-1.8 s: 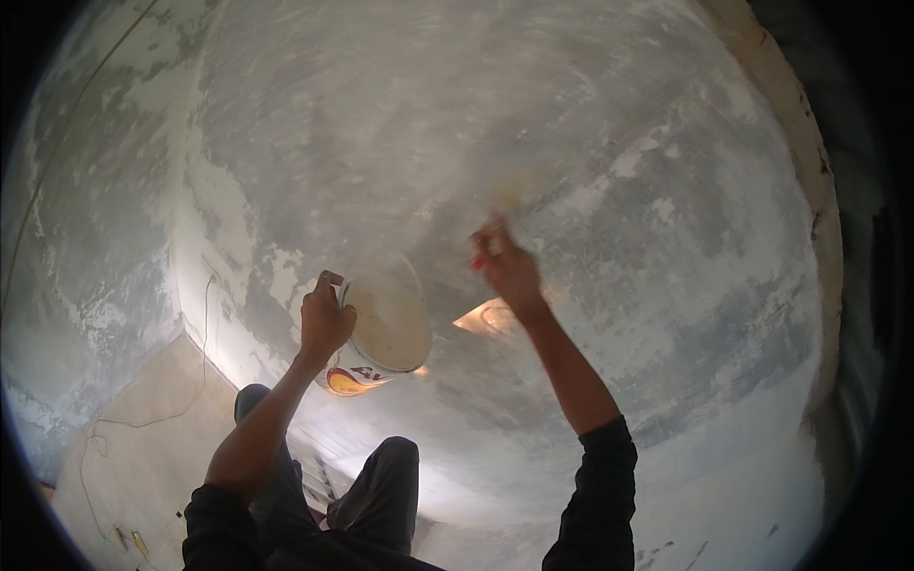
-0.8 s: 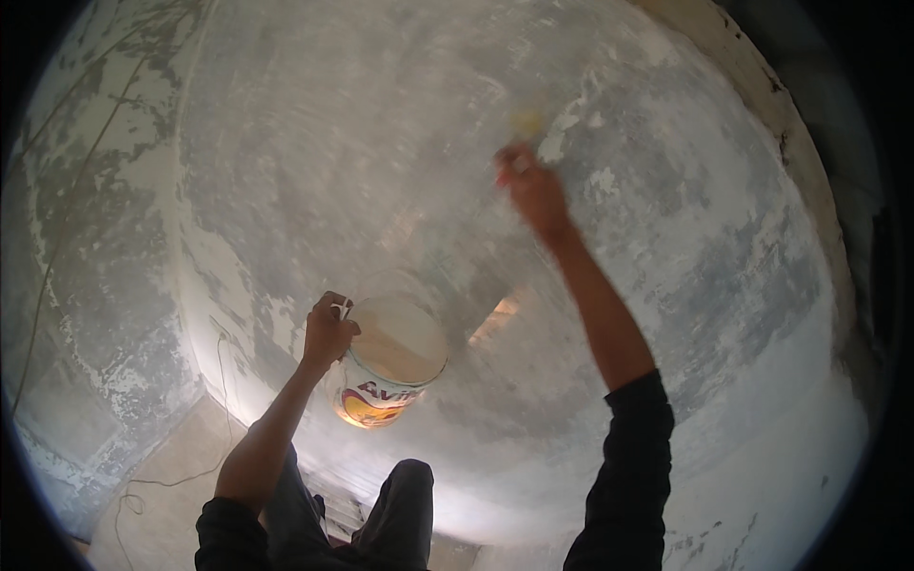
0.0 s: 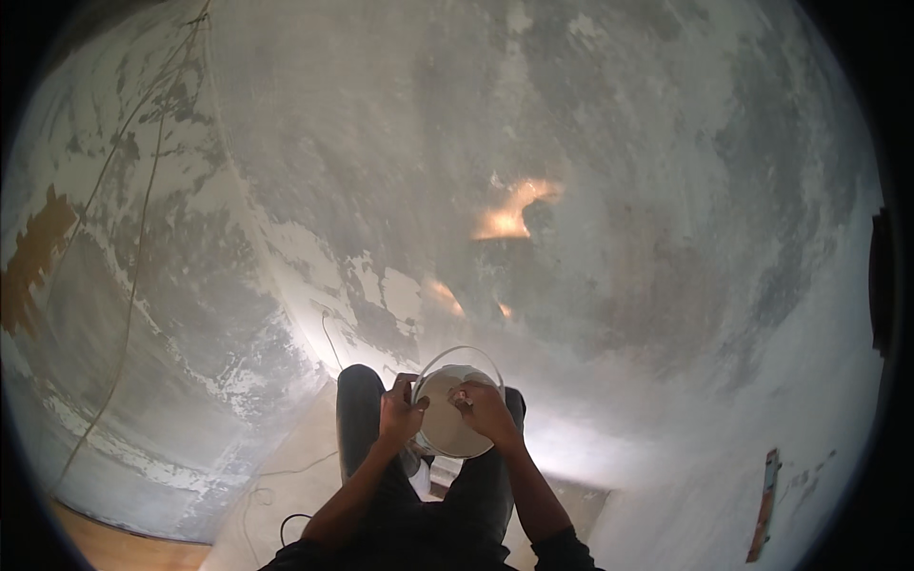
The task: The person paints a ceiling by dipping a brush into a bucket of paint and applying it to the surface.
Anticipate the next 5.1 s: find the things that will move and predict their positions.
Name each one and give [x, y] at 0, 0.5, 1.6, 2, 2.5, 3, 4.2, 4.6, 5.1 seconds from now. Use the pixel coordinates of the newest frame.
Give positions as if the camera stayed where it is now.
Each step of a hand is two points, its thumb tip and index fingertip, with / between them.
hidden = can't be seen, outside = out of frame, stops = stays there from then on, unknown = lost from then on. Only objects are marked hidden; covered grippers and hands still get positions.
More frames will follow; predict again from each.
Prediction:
white plastic paint bucket: [457, 414] [477, 434] [453, 433] [443, 430] [442, 432] [412, 384] [386, 362] stops
paintbrush: [458, 398] [443, 423] [426, 432] [440, 422] [437, 447] [423, 396] [433, 283] [432, 306] [433, 198]
left hand: [427, 398]/[416, 381] [456, 412]/[448, 396] [419, 427]/[414, 408] [410, 432]/[400, 419] [413, 439]/[403, 424] [380, 388]/[370, 372] [361, 373]/[349, 362] [362, 374]/[352, 364] [366, 375]/[356, 365]
right hand: [458, 396]/[455, 391] [446, 428]/[448, 421] [432, 429]/[436, 430] [437, 418]/[440, 415] [437, 437]/[438, 440] [451, 406]/[449, 403] [424, 300]/[423, 303] [427, 312]/[424, 315] [423, 224]/[425, 217]

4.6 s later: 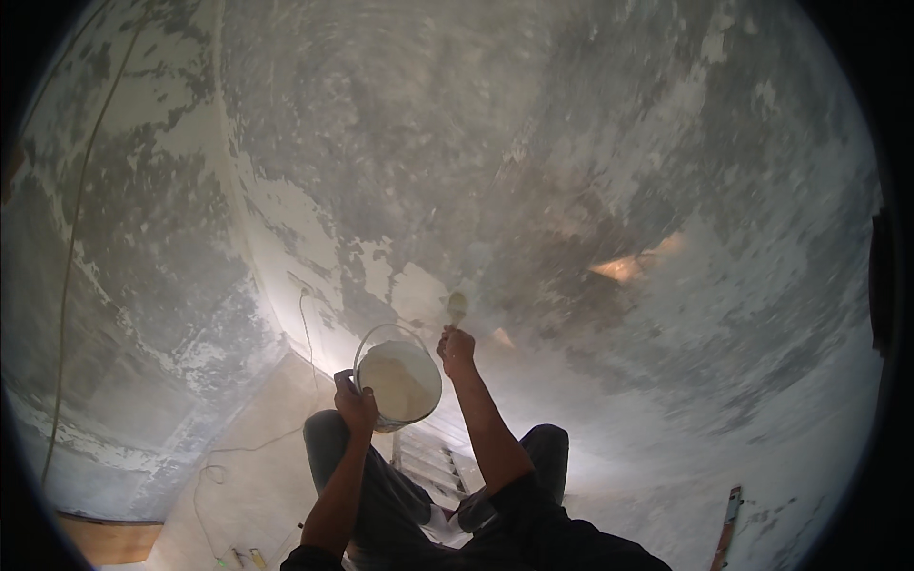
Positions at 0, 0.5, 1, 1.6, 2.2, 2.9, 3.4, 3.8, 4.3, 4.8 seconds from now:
white plastic paint bucket: [397, 384] [403, 386] [408, 386] [415, 391] [378, 361] [392, 379] [395, 384] [396, 383] [394, 372] [398, 355]
paintbrush: [454, 317] [523, 206] [456, 329] [551, 124] [466, 298] [469, 310] [506, 261] [520, 273] [489, 290] [558, 163]
left hand: [366, 391]/[354, 377] [370, 392]/[359, 379] [379, 391]/[369, 377] [381, 395]/[372, 379] [337, 361]/[328, 346] [354, 382]/[346, 366] [358, 386]/[347, 369] [360, 386]/[349, 368] [355, 374]/[343, 356] [351, 359]/[338, 334]
right hand: [447, 323]/[442, 326] [507, 236]/[502, 224] [450, 333]/[446, 333] [543, 151]/[530, 142] [456, 301]/[461, 306] [465, 322]/[456, 320] [502, 271]/[493, 269] [512, 298]/[502, 291] [478, 292]/[479, 303] [538, 185]/[530, 200]

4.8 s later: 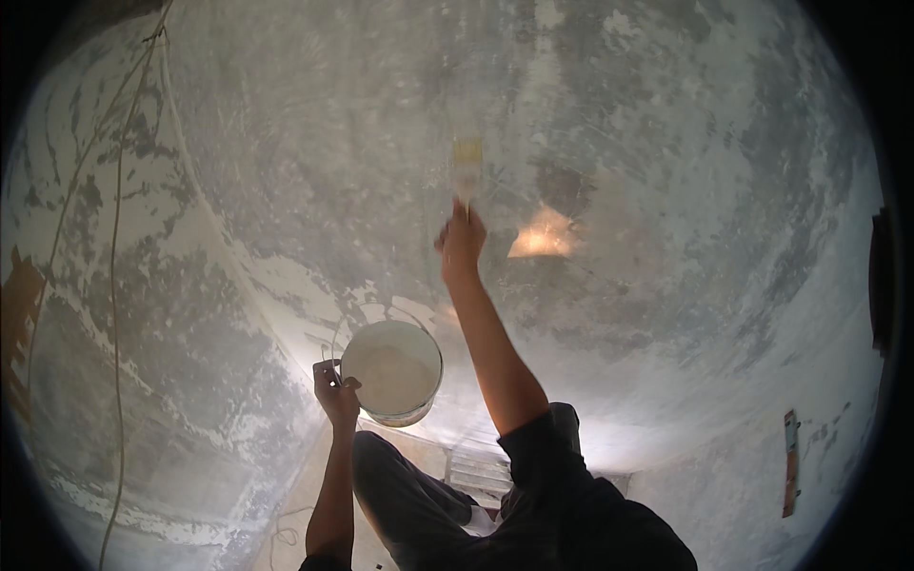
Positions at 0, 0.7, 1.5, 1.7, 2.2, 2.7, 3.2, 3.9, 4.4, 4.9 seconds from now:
white plastic paint bucket: [391, 371] [382, 397] [391, 398] [389, 398] [420, 408] [444, 444] [450, 461] [454, 474] stops
paintbrush: [466, 177] [449, 288] [459, 370] [455, 321] [484, 316] [509, 383] [479, 475] hidden hidden [455, 483]
left hand: [353, 383]/[338, 365] [342, 407]/[329, 388] [355, 407]/[341, 388] [350, 407]/[337, 390] [381, 417]/[368, 399] [408, 445]/[398, 425] [419, 461]/[404, 439] [438, 492]/[418, 460] [442, 501]/[421, 470] [431, 498]/[411, 473]
right hand: [455, 200]/[452, 214] [441, 292]/[443, 304] [452, 371]/[454, 378] [451, 321]/[453, 333] [482, 335]/[474, 337] [518, 405]/[504, 408] [498, 493]/[494, 482] [453, 495]/[455, 486] [467, 482]/[469, 476] [458, 494]/[463, 490]

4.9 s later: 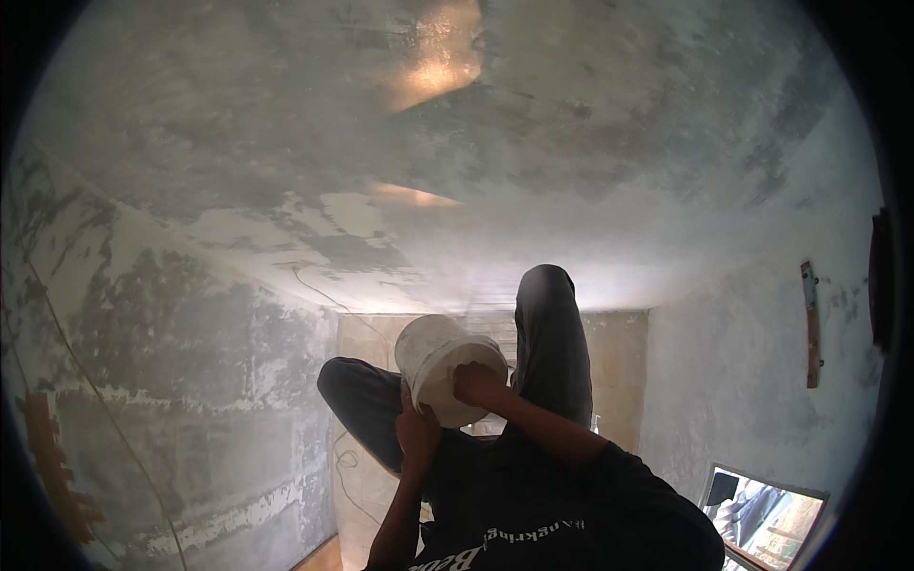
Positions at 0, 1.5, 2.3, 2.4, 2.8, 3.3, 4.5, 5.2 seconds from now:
white plastic paint bucket: [448, 370] [445, 242] [435, 220] [437, 225] [441, 191] [422, 182] [427, 186] [402, 207]
paintbrush: [453, 375] outside [480, 92] [475, 114] outside hidden hidden [500, 21]
left hand: [427, 402]/[400, 380] [405, 275]/[416, 271] [397, 234]/[400, 226] [400, 236]/[402, 230] [392, 208]/[396, 198] [372, 208]/[380, 193] [371, 199]/[375, 201] [352, 220]/[361, 223]
right hand: [459, 387]/[463, 380] outside [485, 120]/[473, 129] [478, 140]/[472, 150] outside unknown

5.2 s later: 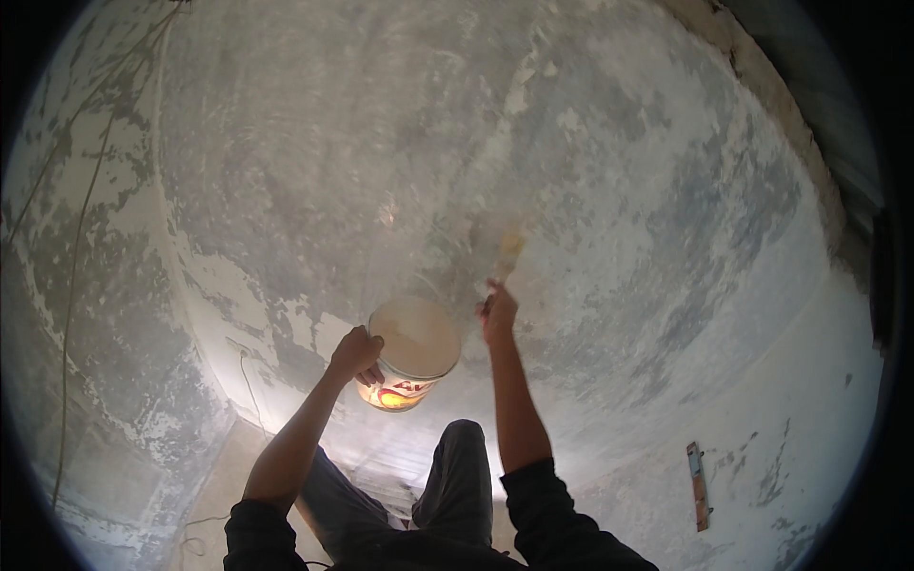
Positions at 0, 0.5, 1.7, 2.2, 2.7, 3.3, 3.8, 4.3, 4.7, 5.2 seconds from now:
white plastic paint bucket: [408, 348] [402, 347] [426, 333] [428, 326] [412, 334] [383, 412] [406, 417] [405, 401] [409, 408] [425, 393]
paintbrush: [506, 263] [491, 264] [489, 327] [610, 141] [490, 329] [442, 431] [419, 423] [398, 419] [399, 416] [450, 386]
left hand: [376, 341]/[374, 346] [369, 338]/[367, 346] [383, 316]/[378, 325] [380, 313]/[378, 320] [371, 325]/[367, 332] [352, 413]/[342, 393] [376, 414]/[370, 386] [378, 416]/[372, 379] [380, 419]/[375, 387] [389, 389]/[391, 380]
right hand: [497, 282]/[486, 280] [491, 275]/[489, 278] [493, 329]/[487, 332] [611, 144]/[602, 147] [493, 344]/[487, 349] [467, 451]/[459, 444] [416, 430]/[419, 422] [397, 414]/[398, 413] [395, 412]/[392, 421] [490, 399]/[468, 394]

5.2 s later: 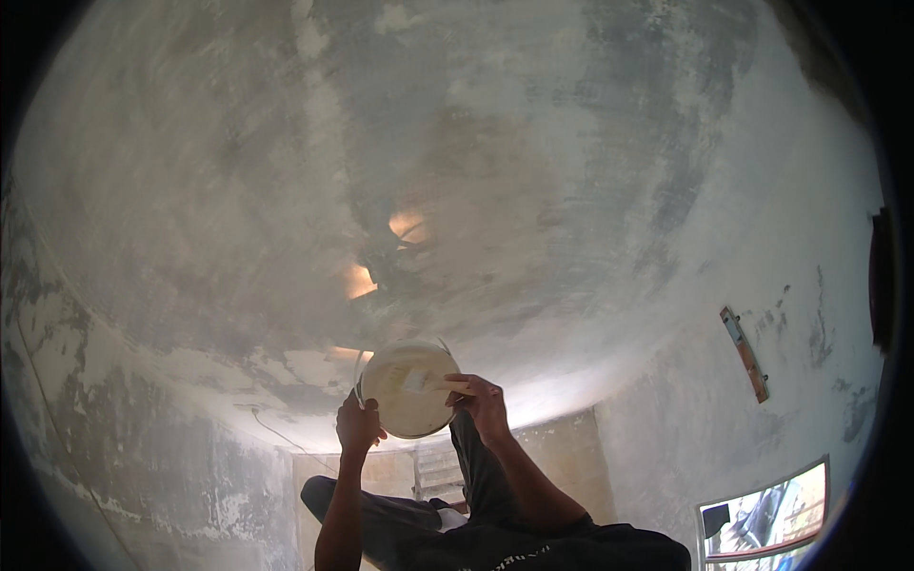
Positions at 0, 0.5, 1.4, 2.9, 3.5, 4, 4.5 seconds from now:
white plastic paint bucket: [410, 390] [420, 349] [412, 369] [400, 365] [387, 385] stops
paintbrush: [424, 381] [514, 175] [497, 172] [482, 97] [483, 329] [533, 65] [503, 295]
left hand: [371, 405]/[371, 391] [377, 361]/[380, 353] [370, 377]/[373, 368] [353, 380]/[358, 370] [346, 397]/[351, 385] stops
right hand: [474, 376]/[449, 379] [544, 190]/[539, 198] [512, 163]/[518, 176] [500, 113]/[498, 125] [491, 320]/[491, 324] [555, 69]/[544, 68] [517, 305]/[511, 304]

